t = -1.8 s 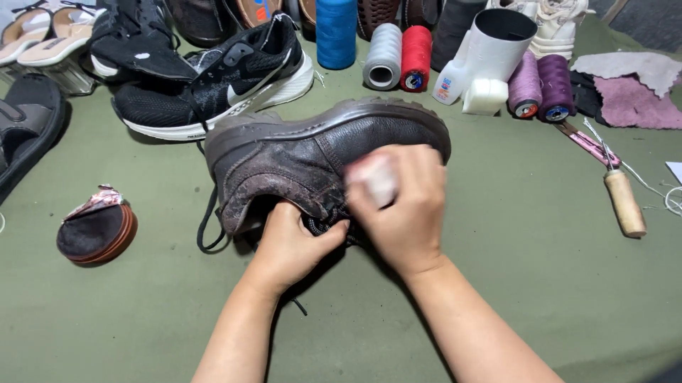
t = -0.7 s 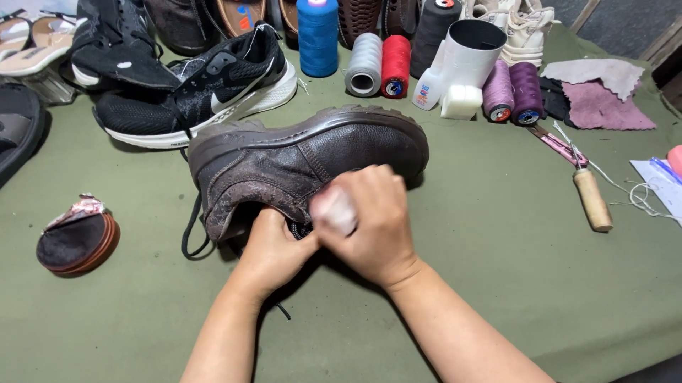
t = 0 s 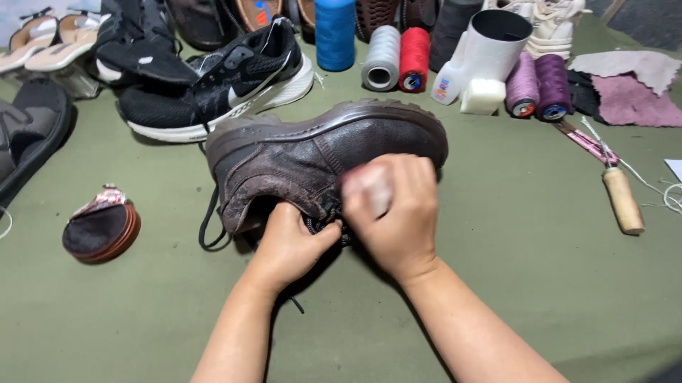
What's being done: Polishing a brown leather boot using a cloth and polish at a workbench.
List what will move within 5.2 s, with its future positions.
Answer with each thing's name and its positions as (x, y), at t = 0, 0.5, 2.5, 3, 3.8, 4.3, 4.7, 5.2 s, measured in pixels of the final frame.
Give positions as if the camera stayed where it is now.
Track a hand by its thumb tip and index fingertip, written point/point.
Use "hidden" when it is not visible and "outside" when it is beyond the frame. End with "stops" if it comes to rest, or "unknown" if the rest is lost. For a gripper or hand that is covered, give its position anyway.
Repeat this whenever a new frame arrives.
polish-stained white sponge: (369, 189) (343, 208) (367, 185) (370, 186) (347, 203) (344, 220) (355, 206) (341, 219)
left hand: (342, 219)/(333, 197) (347, 216)/(337, 191) outside (261, 216)/(249, 213) (303, 191)/(308, 192) (297, 194)/(311, 200) (301, 189)/(314, 219) (298, 196)/(311, 203)
right hand: (342, 188)/(367, 176) (323, 207)/(353, 183) (348, 183)/(372, 172) (352, 184)/(371, 174) (325, 203)/(348, 175) (327, 214)/(348, 190) (334, 204)/(348, 188) (327, 211)/(343, 193)

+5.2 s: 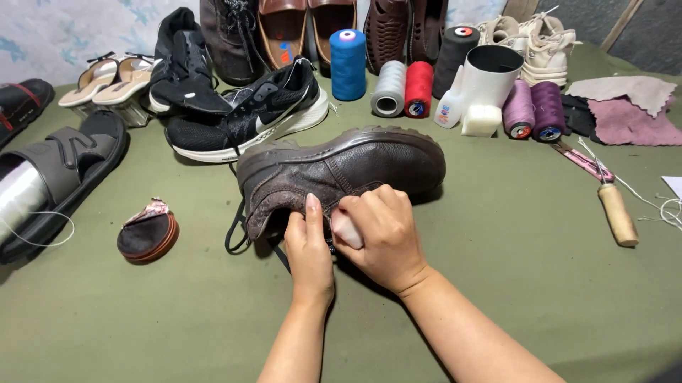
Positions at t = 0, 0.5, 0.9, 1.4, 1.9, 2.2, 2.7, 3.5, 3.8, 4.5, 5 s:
polish-stained white sponge: (346, 227) (368, 209) (366, 209) (374, 190) (335, 182) (296, 192) (317, 214) (327, 231) (292, 203) (454, 207) (436, 205)
left hand: (310, 208)/(323, 216) (311, 209)/(320, 209) (308, 210)/(318, 206) (307, 197)/(311, 189) (300, 207)/(312, 198) (268, 213)/(300, 191) (268, 211)/(302, 197) (259, 208)/(303, 201) (262, 208)/(298, 210) (260, 211)/(300, 200) (327, 191)/(312, 188)
right hand: (335, 219)/(348, 204) (345, 208)/(359, 197) (345, 207)/(360, 196) (354, 196)/(381, 169) (319, 193)/(338, 170) (291, 212)/(297, 186) (308, 227)/(317, 205) (319, 238)/(326, 220) (285, 216)/(293, 192) (431, 208)/(448, 202) (420, 201)/(437, 199)

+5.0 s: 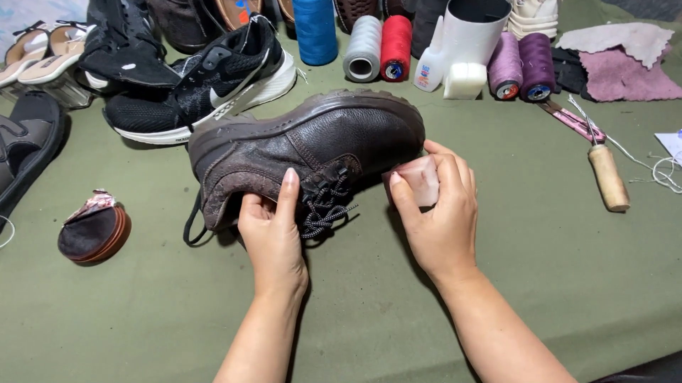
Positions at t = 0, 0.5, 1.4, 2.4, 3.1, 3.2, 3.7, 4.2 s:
dark brown leather lace-up boot: (302, 155) (285, 87) (325, 184) (311, 183) stops
polish-stained white sponge: (416, 181) (477, 170) (483, 161) (406, 205) (430, 191) (435, 188) (453, 180) (464, 172)
left hand: (292, 172)/(277, 169) (296, 85)/(283, 82) (341, 209)/(315, 142) (317, 195)/(264, 150) (316, 196)/(265, 151) (325, 203)/(280, 152) (394, 189)/(399, 154) (397, 190)/(401, 167)
right hand: (397, 178)/(417, 174) (476, 158)/(485, 166) (494, 159)/(483, 150) (383, 209)/(430, 185) (406, 189)/(442, 175) (411, 187)/(450, 170) (426, 172)/(450, 161) (447, 158)/(456, 162)

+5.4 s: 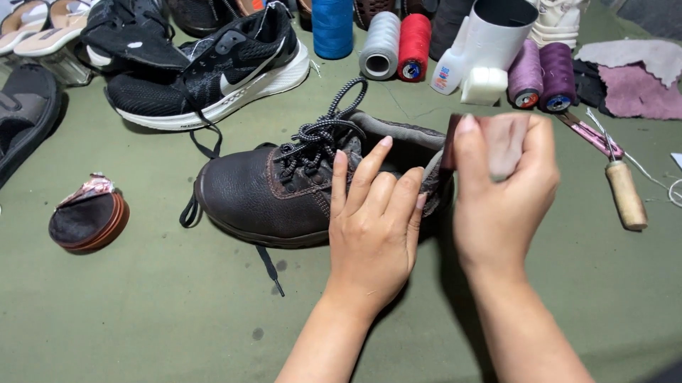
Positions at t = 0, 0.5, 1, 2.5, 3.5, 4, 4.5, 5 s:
polish-stained white sponge: (490, 144) (480, 176) (481, 180) (489, 154) (485, 162) (485, 149) (492, 139) (487, 161)
left hand: (419, 195)/(421, 173) (420, 193)/(428, 147) stops
right hand: (471, 124)/(490, 156) (455, 154)/(471, 159) (462, 161)/(469, 169) (465, 133)/(475, 150) (462, 143)/(471, 159) (461, 131)/(473, 154) (464, 121)/(478, 143) (463, 140)/(474, 160)

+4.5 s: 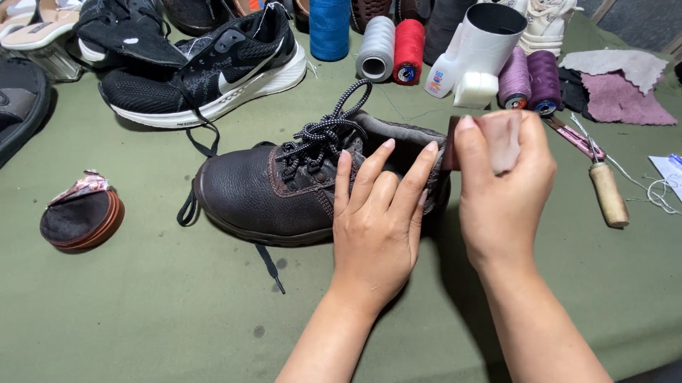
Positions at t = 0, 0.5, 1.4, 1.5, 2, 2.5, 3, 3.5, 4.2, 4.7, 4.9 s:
dark brown leather lace-up boot: (320, 181) (322, 181) (320, 180) (320, 181) (326, 181) (324, 180) (326, 177) (332, 178) (369, 129) (360, 138) (358, 138)
polish-stained white sponge: (491, 140) (487, 162) (483, 139) (484, 133) (473, 191) (505, 182) (482, 181) (484, 177) (480, 183) (449, 182) (411, 178)
left hand: (420, 189)/(432, 149) (421, 189)/(431, 148) (419, 189)/(429, 146) (419, 188)/(429, 147) (424, 190)/(432, 149) (420, 189)/(432, 148) (441, 183)/(434, 142) (469, 141)/(408, 163) (404, 151)/(377, 162) (367, 146)/(343, 174) (368, 124)/(392, 185)
right hand: (466, 123)/(478, 144) (464, 141)/(474, 160) (460, 123)/(481, 154) (460, 119)/(483, 152) (450, 169)/(459, 179) (482, 160)/(492, 174) (464, 165)/(473, 171) (515, 166)/(466, 166) (525, 178)/(447, 181) (469, 170)/(448, 174) (405, 182)/(413, 175)

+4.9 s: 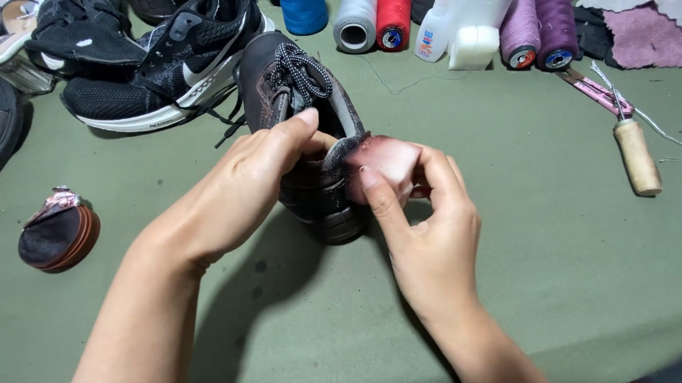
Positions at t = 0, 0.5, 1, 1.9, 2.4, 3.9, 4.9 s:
dark brown leather lace-up boot: (306, 130) (287, 135) (275, 135) (286, 135) (290, 135) stops
polish-stained white sponge: (382, 168) (369, 188) (350, 211) (359, 208) (373, 190) (380, 184) (388, 177)
left hand: (312, 112)/(358, 179) (286, 80)/(337, 191) (293, 95)/(294, 196) (330, 119)/(297, 196) (328, 127)/(297, 188) (328, 130)/(304, 186) (330, 131)/(307, 188)
right hand: (372, 174)/(386, 163) (350, 181)/(356, 180) (334, 197)/(340, 192) (337, 195)/(350, 191) (348, 178)/(361, 178) (363, 169)/(374, 182) (373, 161)/(384, 177)

